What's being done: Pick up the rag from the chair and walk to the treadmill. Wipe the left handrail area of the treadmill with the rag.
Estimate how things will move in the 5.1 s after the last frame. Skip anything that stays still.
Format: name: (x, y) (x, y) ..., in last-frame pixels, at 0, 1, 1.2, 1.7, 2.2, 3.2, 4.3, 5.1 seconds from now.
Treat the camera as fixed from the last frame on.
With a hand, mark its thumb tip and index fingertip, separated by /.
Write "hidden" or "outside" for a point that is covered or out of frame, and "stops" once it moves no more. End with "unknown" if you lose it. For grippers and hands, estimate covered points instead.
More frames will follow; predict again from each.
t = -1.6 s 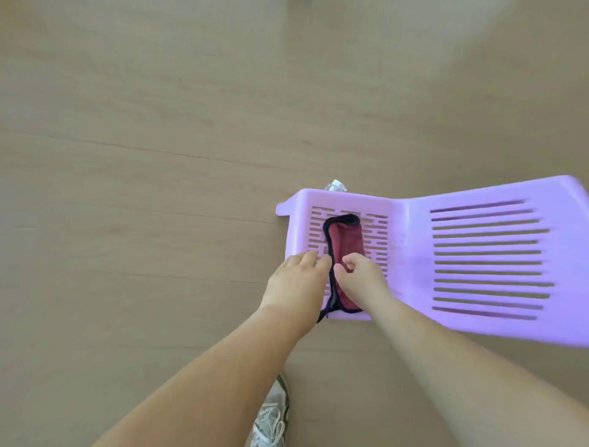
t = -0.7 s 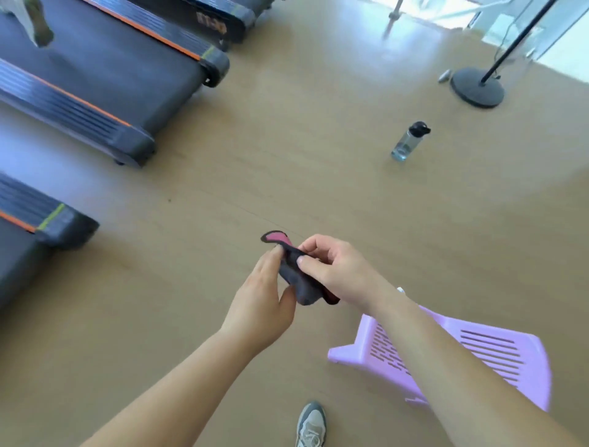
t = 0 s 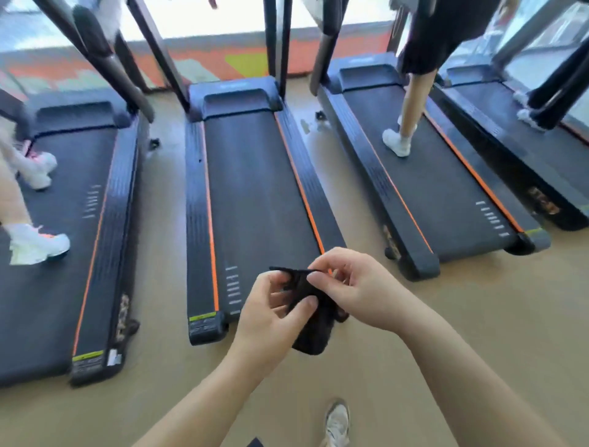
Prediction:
black and pink rag: (313, 312) (193, 8) outside outside outside outside outside outside
left hand: (313, 302)/(296, 281) (189, 6)/(190, 8) outside outside outside outside outside outside
right hand: (313, 276)/(312, 282) outside outside outside outside outside outside outside

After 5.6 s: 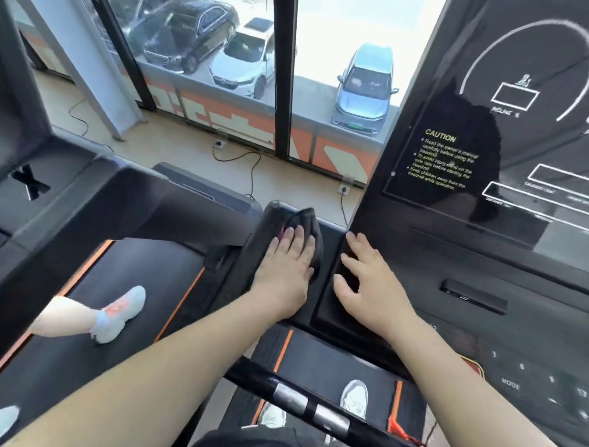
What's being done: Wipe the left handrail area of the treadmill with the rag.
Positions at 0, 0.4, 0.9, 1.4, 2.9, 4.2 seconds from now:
black and pink rag: (301, 236) (319, 226) (318, 227) (307, 265) (277, 240) (271, 236)
left hand: (310, 262)/(308, 231) (335, 242)/(337, 217) (334, 243)/(337, 219) (307, 294)/(310, 268) (298, 271)/(292, 242) (290, 258)/(287, 230)
right hand: (337, 275)/(342, 253) (374, 283)/(369, 273) (373, 272)/(371, 244) (346, 273)/(349, 244) (316, 293)/(332, 262) (316, 294)/(327, 266)

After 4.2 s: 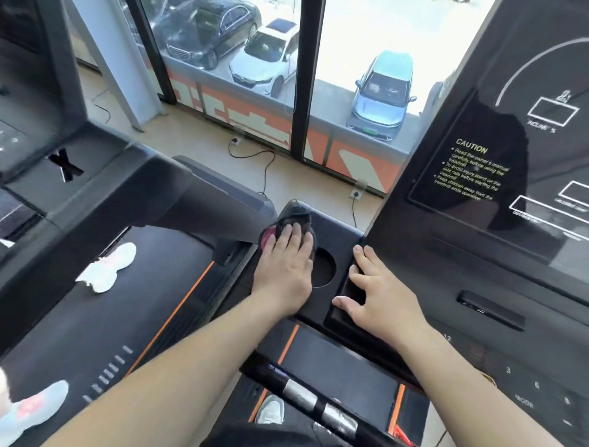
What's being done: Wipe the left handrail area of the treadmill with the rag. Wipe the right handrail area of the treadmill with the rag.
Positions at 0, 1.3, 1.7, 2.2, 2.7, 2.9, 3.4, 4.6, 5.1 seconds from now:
black and pink rag: (291, 234) (295, 240) (318, 229) (307, 303) (368, 243) (349, 280) (342, 287) (324, 247) (301, 237)
left hand: (308, 257)/(306, 229) (307, 252)/(296, 223) (337, 255)/(340, 231) (313, 329)/(320, 328) (376, 268)/(380, 242) (349, 308)/(357, 294) (335, 285)/(348, 290) (265, 235)/(261, 223) (212, 283)/(219, 268)
right hand: (333, 294)/(344, 267) (337, 300)/(350, 273) (340, 297)/(347, 270) (367, 287)/(356, 272) (415, 294)/(402, 282) (395, 292)/(383, 281) (339, 270)/(317, 283) (293, 264)/(292, 236) (251, 250)/(254, 246)

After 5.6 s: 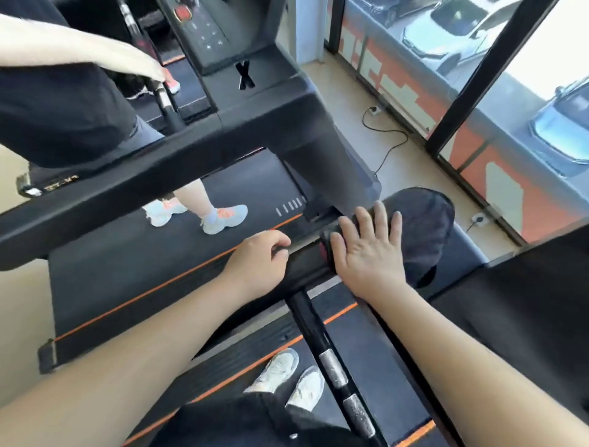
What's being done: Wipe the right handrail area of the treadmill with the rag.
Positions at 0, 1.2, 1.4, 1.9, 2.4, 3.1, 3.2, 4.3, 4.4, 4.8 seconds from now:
black and pink rag: (398, 236) (346, 255) (405, 225) (378, 228) (331, 255) (260, 297) (235, 316) (205, 323) (226, 311) (176, 337)
left hand: (283, 250)/(289, 243) (261, 272)/(272, 264) (268, 268)/(278, 259) (250, 266)/(259, 257) (200, 299)/(207, 292) (141, 339)/(165, 334) (141, 337)/(163, 334) (124, 334)/(140, 327) (122, 335)/(138, 327) (95, 348)/(110, 339)
right hand: (338, 235)/(345, 225) (302, 263)/(308, 235) (374, 219)/(389, 198) (338, 223)/(346, 218) (285, 253)/(298, 241) (216, 305)/(230, 289) (191, 331)/(206, 303) (165, 343)/(183, 316) (194, 318)/(214, 297) (136, 359)/(151, 335)

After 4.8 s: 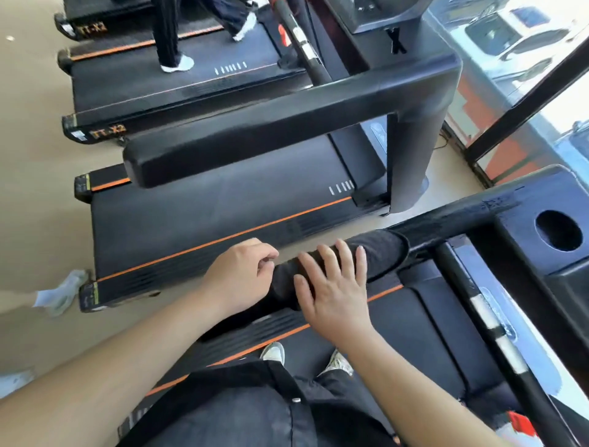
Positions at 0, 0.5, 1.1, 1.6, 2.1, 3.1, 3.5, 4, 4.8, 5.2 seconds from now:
black and pink rag: (341, 264) (318, 275) (310, 277) (293, 289) (227, 313) (267, 298) (229, 309) (228, 308) (218, 309) (244, 295)
left hand: (267, 262)/(277, 256) (224, 284)/(233, 282) (212, 298)/(222, 290) (175, 317)/(195, 303) (130, 326)/(152, 316) (288, 293)/(269, 270) (228, 328)/(231, 291) (228, 334)/(233, 301) (219, 321)/(230, 290) (264, 303)/(268, 265)
right hand: (303, 277)/(308, 261) (280, 288)/(285, 268) (279, 290)/(285, 265) (247, 311)/(252, 281) (178, 335)/(192, 318) (308, 315)/(308, 283) (291, 311)/(289, 268) stops

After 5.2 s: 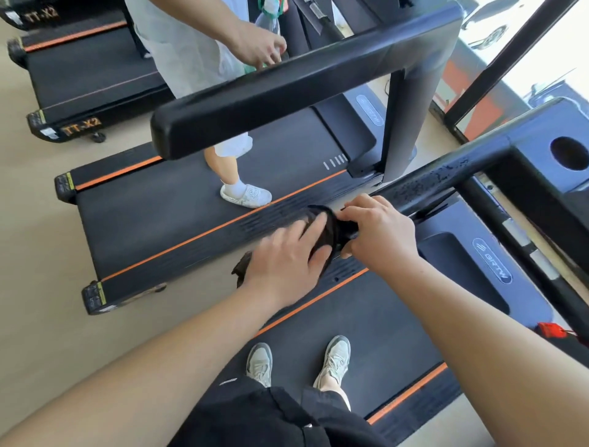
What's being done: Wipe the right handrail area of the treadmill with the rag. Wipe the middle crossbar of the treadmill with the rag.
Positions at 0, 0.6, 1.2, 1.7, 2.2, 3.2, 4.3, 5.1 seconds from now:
black and pink rag: (299, 243) (299, 250) (317, 231) (402, 184) (468, 142) (566, 122) (484, 166) (499, 211)
left hand: (321, 246)/(318, 212) (308, 216)/(307, 229) (359, 224)/(339, 201) (439, 180)/(422, 161) (502, 144)/(484, 126) outside (520, 208)/(507, 214) (549, 243)/(530, 240)
right hand: (343, 253)/(335, 214) (344, 251)/(336, 211) (368, 232)/(355, 200) (524, 188)/(504, 199) (570, 167)/(564, 161) outside (546, 288)/(567, 279) (554, 292)/(565, 291)

